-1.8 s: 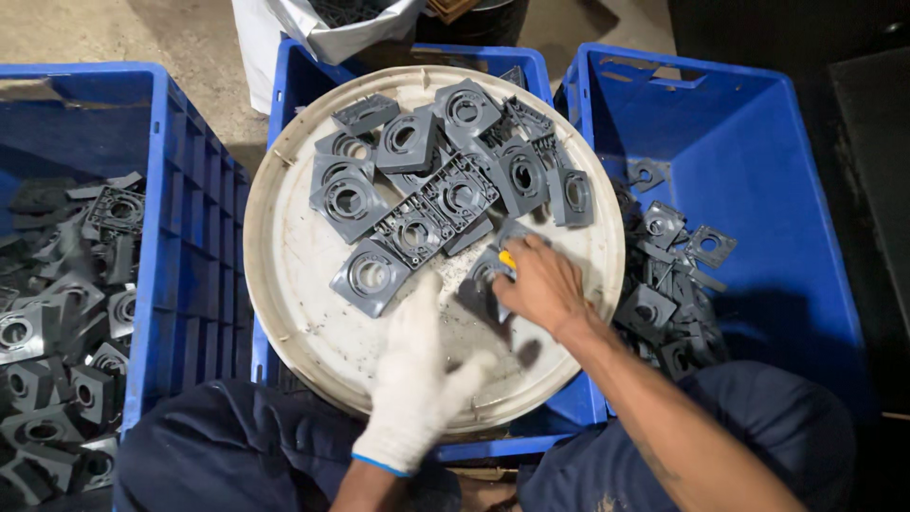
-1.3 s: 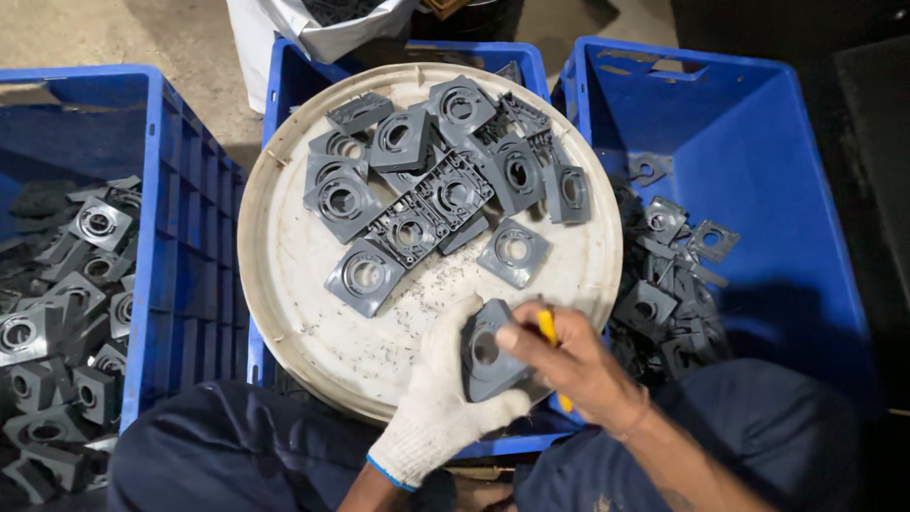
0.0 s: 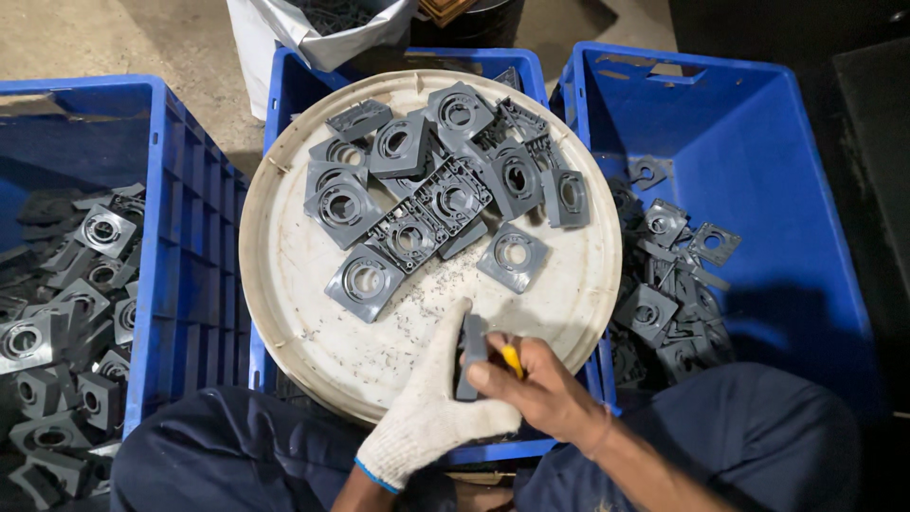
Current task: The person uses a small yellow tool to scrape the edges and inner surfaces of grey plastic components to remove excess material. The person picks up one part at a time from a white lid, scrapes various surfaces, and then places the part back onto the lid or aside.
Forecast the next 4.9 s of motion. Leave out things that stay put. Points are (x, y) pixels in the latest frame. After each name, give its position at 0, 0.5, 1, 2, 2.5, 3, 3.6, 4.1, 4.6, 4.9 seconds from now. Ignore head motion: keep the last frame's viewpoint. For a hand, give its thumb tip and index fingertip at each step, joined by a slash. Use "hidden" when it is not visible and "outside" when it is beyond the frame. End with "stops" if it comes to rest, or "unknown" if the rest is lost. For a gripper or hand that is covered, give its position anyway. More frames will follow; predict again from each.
yellow utility knife: (512, 358) (504, 345) (493, 350) (493, 357) (526, 359) (512, 328) (490, 359) (499, 334) (513, 365) (530, 361)
grey plastic part with round hole: (472, 356) (466, 356) (477, 361) (474, 359) (472, 337) (447, 349) (463, 361) (462, 369) (470, 359) (468, 359)
left hand: (509, 414)/(461, 303) (499, 399)/(464, 308) (494, 395)/(470, 315) (495, 399)/(466, 318) (488, 405)/(459, 317) (486, 399)/(447, 290) (505, 439)/(472, 315) (500, 453)/(480, 319) (499, 433)/(459, 305) (442, 336)/(447, 310)
right hand: (478, 370)/(482, 381) (480, 383)/(498, 335) (460, 403)/(502, 347) (462, 388)/(499, 352) (485, 364)/(491, 350) (520, 331)/(503, 314) (508, 370)/(491, 358) (507, 339)/(499, 334) (483, 383)/(488, 374) (501, 338)/(506, 359)

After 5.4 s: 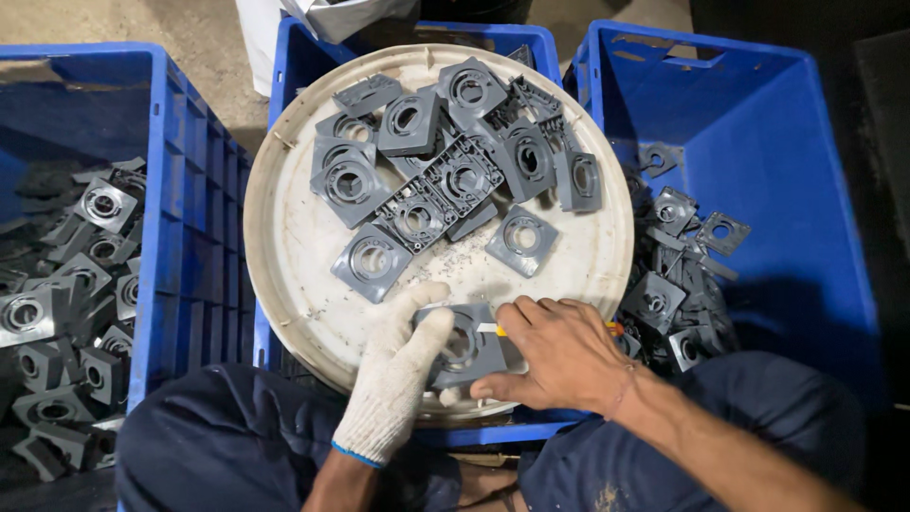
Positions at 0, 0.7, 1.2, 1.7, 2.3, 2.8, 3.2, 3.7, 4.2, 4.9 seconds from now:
yellow utility knife: (506, 330) (522, 328) (511, 322) (507, 332) (508, 338) (507, 338) (500, 358) (503, 337) (498, 338) (536, 369)
grey plastic part with round hole: (461, 344) (51, 207) hidden hidden hidden hidden hidden hidden hidden hidden
grey plastic part with round hole: (371, 260) (371, 260) (407, 308) (489, 347) (492, 346) (491, 344) (477, 334) (486, 344) (485, 343) (476, 327)
left hand: (442, 318)/(445, 296) (393, 270)/(310, 228) (436, 339)/(412, 258) (499, 374)/(482, 299) (496, 372)/(486, 300) (495, 371)/(484, 302) (487, 360)/(466, 299) (490, 372)/(477, 302) (494, 373)/(474, 305) (423, 321)/(452, 321)
right hand: (477, 393)/(509, 326) (504, 334)/(518, 331) (501, 334)/(503, 308) (470, 394)/(509, 325) (472, 390)/(516, 340) (472, 388)/(516, 339) (471, 380)/(516, 354) (468, 388)/(511, 333) (472, 378)/(513, 347) (507, 360)/(517, 339)

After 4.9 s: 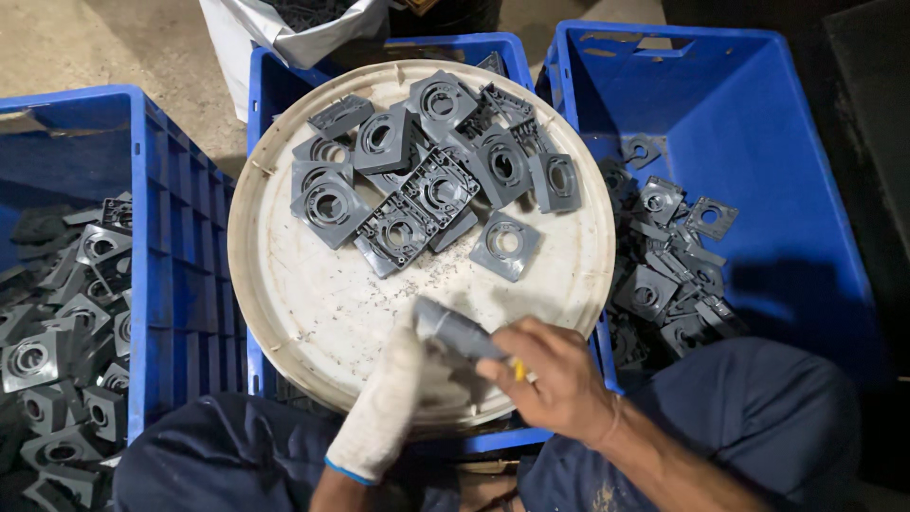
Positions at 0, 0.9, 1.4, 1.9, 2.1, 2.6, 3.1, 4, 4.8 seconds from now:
yellow utility knife: (519, 370) (473, 397) (482, 364) (485, 371) (515, 359) (498, 332) (503, 368) (591, 374) (476, 338)
grey plastic part with round hole: (458, 333) (453, 360) (451, 355) (457, 358) (456, 355) (445, 346) (445, 353) hidden hidden
grey plastic part with round hole: (505, 245) (505, 245) (505, 245) (505, 245) (505, 245) (505, 245) (505, 245) (527, 413) (463, 355)
left hand: (406, 330)/(440, 328) (500, 433)/(463, 313) (488, 435)/(468, 314) (498, 439)/(459, 307) (493, 425)/(443, 297) (421, 319)/(429, 304) (428, 330)/(434, 307) (527, 482)/(550, 366) (465, 381)/(449, 303)
right hand: (490, 363)/(499, 341) (487, 401)/(478, 387) (489, 368)/(479, 361) (484, 386)/(484, 388) (481, 369)/(477, 376) (484, 361)/(495, 318) (474, 389)/(509, 358) (561, 427)/(534, 405) (444, 404)/(485, 333)

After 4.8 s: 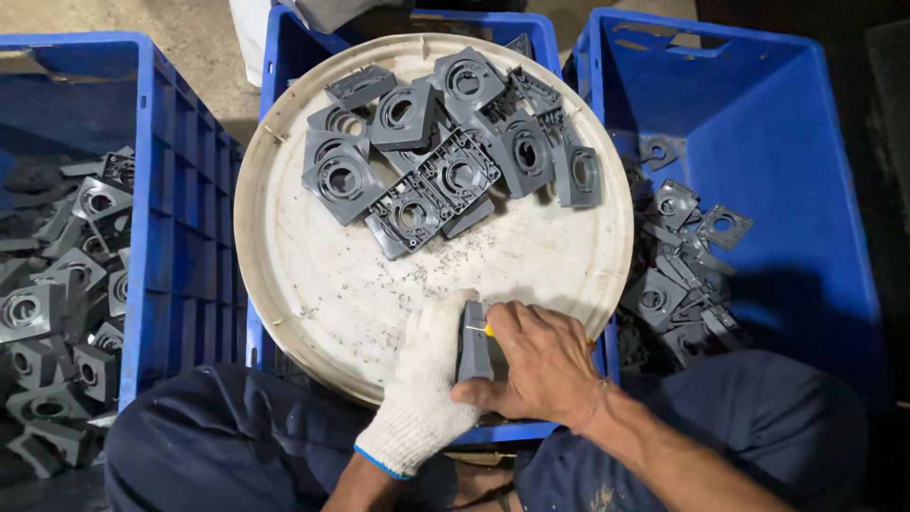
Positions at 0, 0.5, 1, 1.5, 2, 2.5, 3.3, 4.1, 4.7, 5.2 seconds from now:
yellow utility knife: (489, 330) (503, 315) (500, 327) (497, 368) (518, 331) (507, 333) (493, 337) (494, 338) (536, 326) (508, 328)
grey plastic part with round hole: (475, 346) (471, 341) (462, 341) (457, 333) (493, 355) (480, 355) (482, 350) (479, 349) (486, 346) (454, 330)
left hand: (475, 373)/(465, 292) (518, 404)/(474, 293) (503, 421)/(471, 294) (497, 405)/(457, 285) (518, 400)/(463, 279) (507, 403)/(479, 301) (495, 388)/(467, 305) (497, 396)/(470, 310) (495, 387)/(461, 288) (425, 313)/(426, 290)
right hand: (454, 394)/(498, 325) (512, 320)/(499, 313) (509, 334)/(500, 326) (496, 378)/(487, 367) (486, 336)/(511, 362) (484, 389)/(505, 325) (468, 389)/(507, 340) (462, 393)/(503, 335) (497, 352)/(508, 350) (480, 366)/(516, 321)

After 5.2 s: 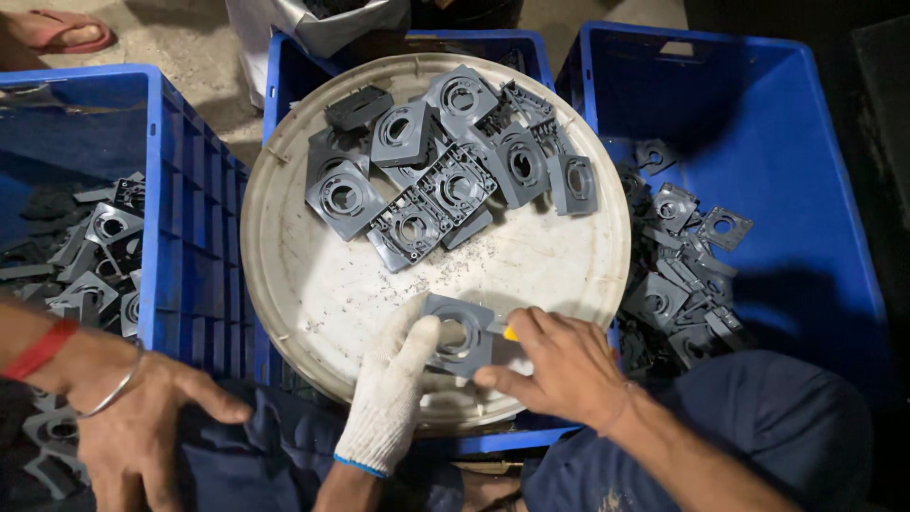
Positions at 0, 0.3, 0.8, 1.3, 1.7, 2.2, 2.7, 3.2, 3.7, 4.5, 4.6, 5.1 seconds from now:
yellow utility knife: (509, 333) (505, 340) (552, 300) (559, 306) (570, 332) (554, 379) (579, 312) (498, 336) (499, 335) (499, 336) (500, 335) (504, 348)
grey plastic part with round hole: (455, 336) (459, 340) (45, 223) (80, 231) stops
grey plastic part with ribbed back: (411, 228) (411, 228) (411, 228) (434, 232) (500, 304) (512, 390) (467, 335) (482, 350) (482, 346) (484, 342) (483, 341) (473, 328)
left hand: (427, 319)/(428, 297) (434, 328)/(452, 310) (244, 283)/(266, 255) (442, 266)/(430, 223) (488, 346)/(449, 281) (471, 340)/(541, 362) (485, 365)/(466, 288) (488, 381)/(470, 304) (487, 377)/(468, 303) (492, 375)/(471, 302) (492, 373)/(471, 303) (479, 355)/(449, 283)
right hand: (482, 371)/(518, 326) (468, 389)/(514, 335) (534, 301)/(551, 316) (521, 305)/(534, 292) (513, 337)/(515, 324) (531, 397)/(521, 414) (540, 331)/(527, 326) (465, 395)/(504, 326) (467, 392)/(505, 329) (469, 380)/(507, 332) (471, 378)/(510, 336) (473, 359)/(512, 349)

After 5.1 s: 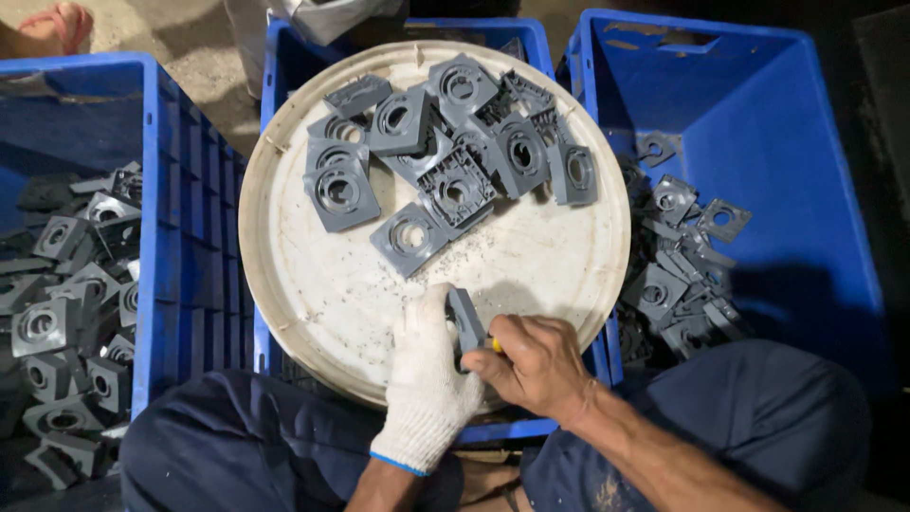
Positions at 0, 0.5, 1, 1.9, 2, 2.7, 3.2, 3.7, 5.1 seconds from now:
yellow utility knife: (496, 344) (497, 389) (494, 309) (503, 310) (496, 312) (540, 346) (498, 324) (534, 321) (494, 332)
grey plastic part with ribbed back: (465, 324) (442, 347) (466, 345) (473, 353) (471, 351) (473, 333) (456, 339) (279, 285) hidden
grey plastic part with round hole: (409, 238) (409, 238) (409, 238) (409, 238) (409, 238) (409, 238) (409, 238) (409, 238) (479, 345)
left hand: (472, 351)/(441, 279) (414, 326)/(440, 296) (508, 411)/(474, 297) (508, 440)/(486, 296) (506, 438)/(484, 295) (458, 330)/(451, 284) (434, 315)/(438, 292) (257, 295)/(289, 276) (489, 379)/(471, 297)
right hand: (465, 355)/(504, 344) (470, 392)/(485, 367) (505, 315)/(497, 308) (511, 311)/(506, 307) (503, 316)/(498, 313) (510, 316)/(501, 333) (475, 376)/(500, 316) (515, 332)/(531, 328) (460, 393)/(500, 326)

